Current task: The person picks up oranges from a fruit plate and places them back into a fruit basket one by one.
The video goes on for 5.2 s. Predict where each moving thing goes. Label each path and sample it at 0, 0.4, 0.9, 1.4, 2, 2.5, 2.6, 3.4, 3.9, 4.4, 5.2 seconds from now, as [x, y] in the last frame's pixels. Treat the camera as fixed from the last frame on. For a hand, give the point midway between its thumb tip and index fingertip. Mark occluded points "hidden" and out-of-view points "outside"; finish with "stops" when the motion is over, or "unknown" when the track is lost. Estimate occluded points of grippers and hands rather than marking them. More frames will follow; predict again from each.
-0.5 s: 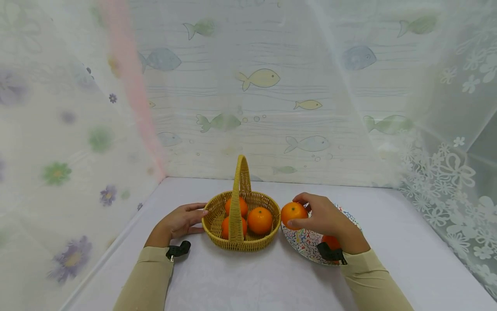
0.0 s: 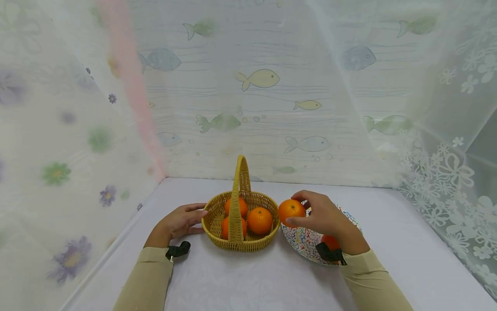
orange: [292, 213] [288, 213] [282, 215] [274, 217] [265, 219] [261, 221] [260, 221] [258, 225] [256, 228] stops
right hand: [285, 210] [282, 212] [276, 212] [269, 214] [260, 217] [258, 218] [258, 218] [256, 222] [256, 225] [256, 226] [273, 222]

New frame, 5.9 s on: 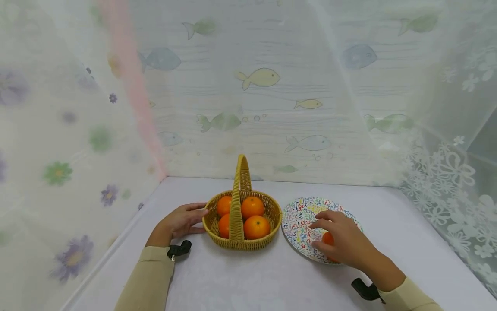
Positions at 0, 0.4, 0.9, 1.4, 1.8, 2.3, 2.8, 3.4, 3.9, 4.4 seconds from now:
orange: [335, 246] [336, 246] [336, 245] [330, 242] [326, 239] [317, 229] [306, 220] [292, 213] [279, 208] [271, 207]
right hand: [309, 238] [322, 248] [328, 246] [325, 244] [319, 240] [310, 228] [300, 219] [287, 211] [274, 206] [267, 205]

